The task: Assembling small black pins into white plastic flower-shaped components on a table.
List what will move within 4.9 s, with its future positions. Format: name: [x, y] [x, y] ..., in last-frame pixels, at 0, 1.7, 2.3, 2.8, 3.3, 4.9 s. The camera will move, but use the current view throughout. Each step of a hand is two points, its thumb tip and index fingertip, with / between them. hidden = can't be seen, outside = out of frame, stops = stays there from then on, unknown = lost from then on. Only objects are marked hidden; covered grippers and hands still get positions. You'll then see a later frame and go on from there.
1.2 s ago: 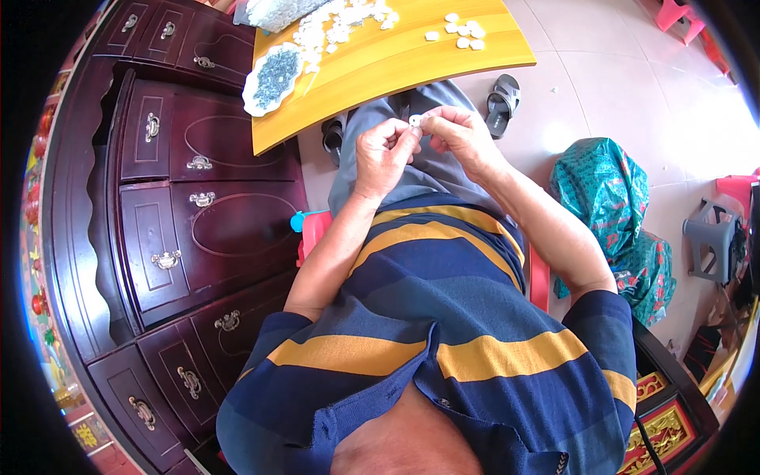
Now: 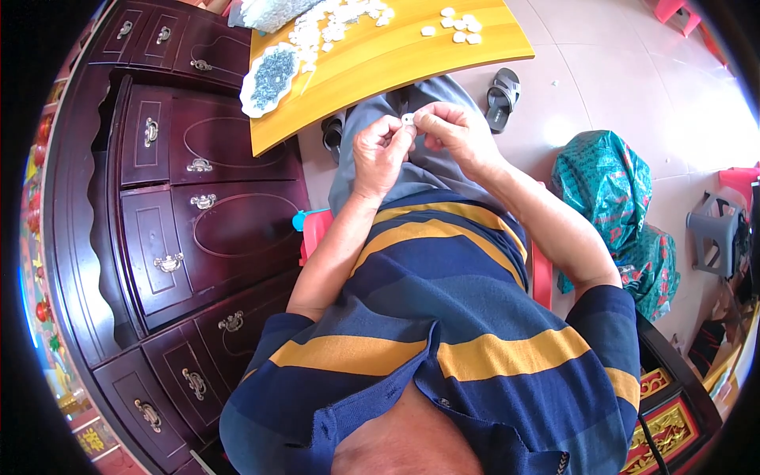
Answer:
white plastic flower component: [407, 120] [410, 119] [407, 124] [413, 120] [432, 108] [460, 67]
left hand: [412, 126]/[411, 137] [414, 126]/[410, 126] [412, 133]/[409, 117] [417, 127]/[415, 114] [437, 117]/[440, 106] unknown
right hand: [418, 119]/[413, 124] [421, 115]/[415, 123] [417, 122]/[414, 128] [422, 121]/[418, 130] [442, 110]/[438, 119] [468, 66]/[466, 76]

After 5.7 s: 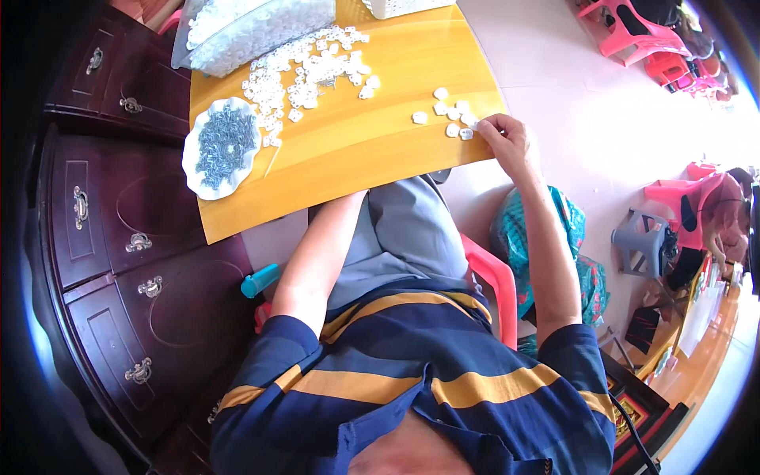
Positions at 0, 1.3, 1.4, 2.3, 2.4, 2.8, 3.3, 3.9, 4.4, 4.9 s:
white plastic flower component: [469, 120] [467, 99] stops
right hand: [482, 123]/[482, 129] [377, 104]/[369, 83] [371, 106]/[363, 89] [384, 100]/[386, 94] [383, 101]/[386, 94] [383, 104]/[386, 98] [386, 100]/[386, 98] [388, 97]/[387, 95] [375, 125]/[378, 117] [377, 132]/[389, 128]

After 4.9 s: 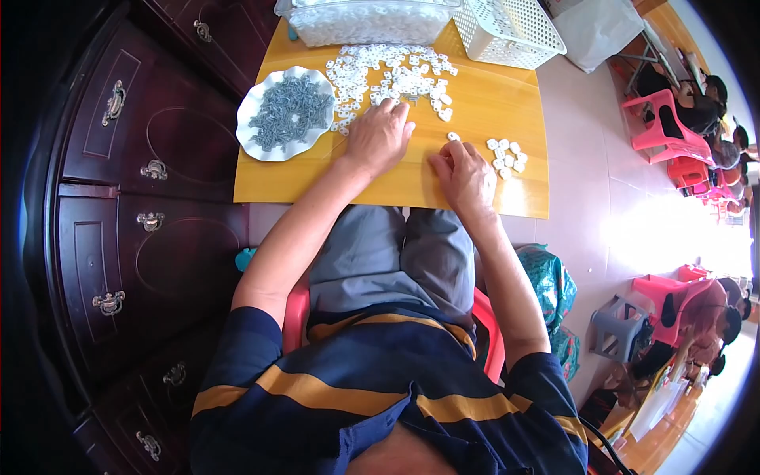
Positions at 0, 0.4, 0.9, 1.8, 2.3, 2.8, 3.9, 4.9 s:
left hand: [409, 125]/[404, 107] [412, 126]/[403, 124] [423, 178]/[422, 175] [436, 214]/[444, 200] [440, 213]/[447, 194] unknown
right hand: [436, 159]/[448, 158] [451, 173]/[461, 184] [466, 206]/[462, 200] [460, 224]/[455, 218] [462, 220]/[453, 220] [458, 223]/[447, 223] [457, 222]/[449, 223] [470, 217]/[462, 217]

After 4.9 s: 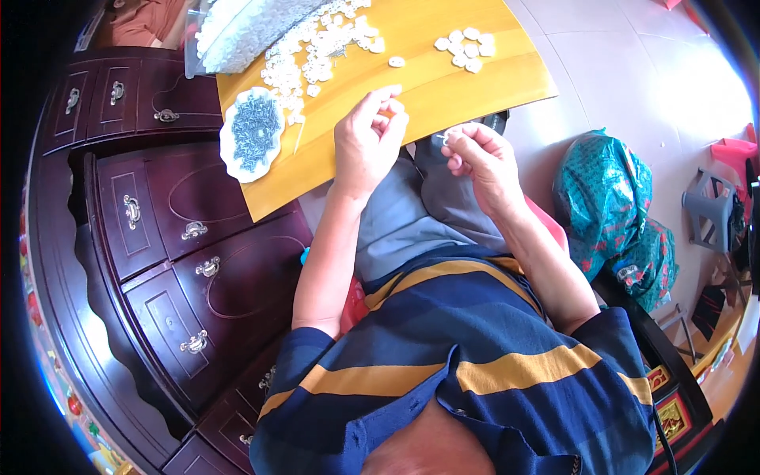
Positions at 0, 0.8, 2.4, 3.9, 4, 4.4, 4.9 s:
white plastic flower piece: [397, 62] [392, 74] [425, 138] [433, 138] [433, 137] [440, 141] [439, 147]
white plastic flower piece: [450, 135] hidden [446, 141] [442, 142] [442, 140] [444, 143] [439, 150]
left hand: [401, 113]/[397, 91] [392, 77]/[394, 79] [421, 136]/[425, 127] [434, 141]/[439, 133] [435, 141]/[438, 129] [447, 154]/[444, 123] [445, 157]/[442, 134]

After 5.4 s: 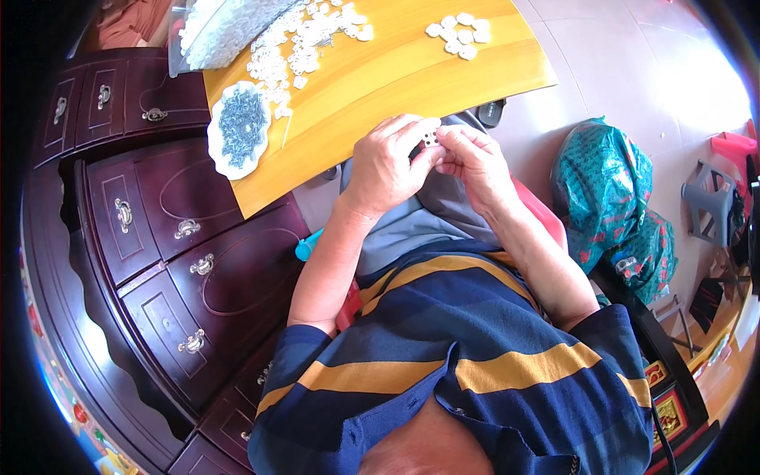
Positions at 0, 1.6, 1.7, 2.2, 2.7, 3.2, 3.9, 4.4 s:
white plastic flower piece: [429, 139] [421, 41] stops
white plastic flower piece: [365, 33] [365, 33] [365, 33] hidden hidden hidden hidden [434, 138]
left hand: [436, 148]/[434, 124] [422, 76]/[413, 52] [415, 72]/[402, 46] [392, 54]/[386, 39] [397, 74]/[399, 67] [390, 78]/[393, 70] [430, 95]/[433, 76] [398, 103]/[393, 85]
right hand: [447, 129]/[435, 137] [450, 133]/[438, 137] [449, 132]/[438, 137] [444, 133]/[432, 139] [444, 135]/[432, 140] [443, 135]/[432, 139] [463, 120]/[441, 128] [452, 127]/[445, 126]

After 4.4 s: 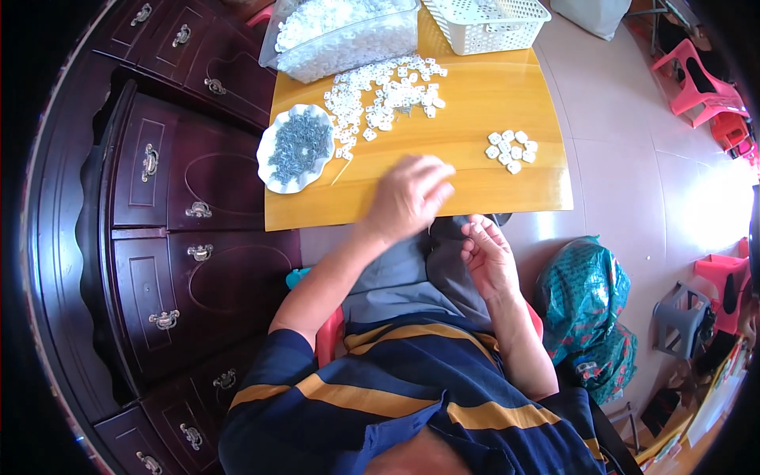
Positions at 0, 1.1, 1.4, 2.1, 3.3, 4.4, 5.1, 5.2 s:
left hand: [448, 189]/[450, 173] [394, 129]/[393, 118] [408, 124]/[408, 118] [411, 120]/[406, 123] [460, 220]/[460, 224] [443, 223]/[443, 222] [445, 225]/[445, 227] [447, 226]/[446, 228]

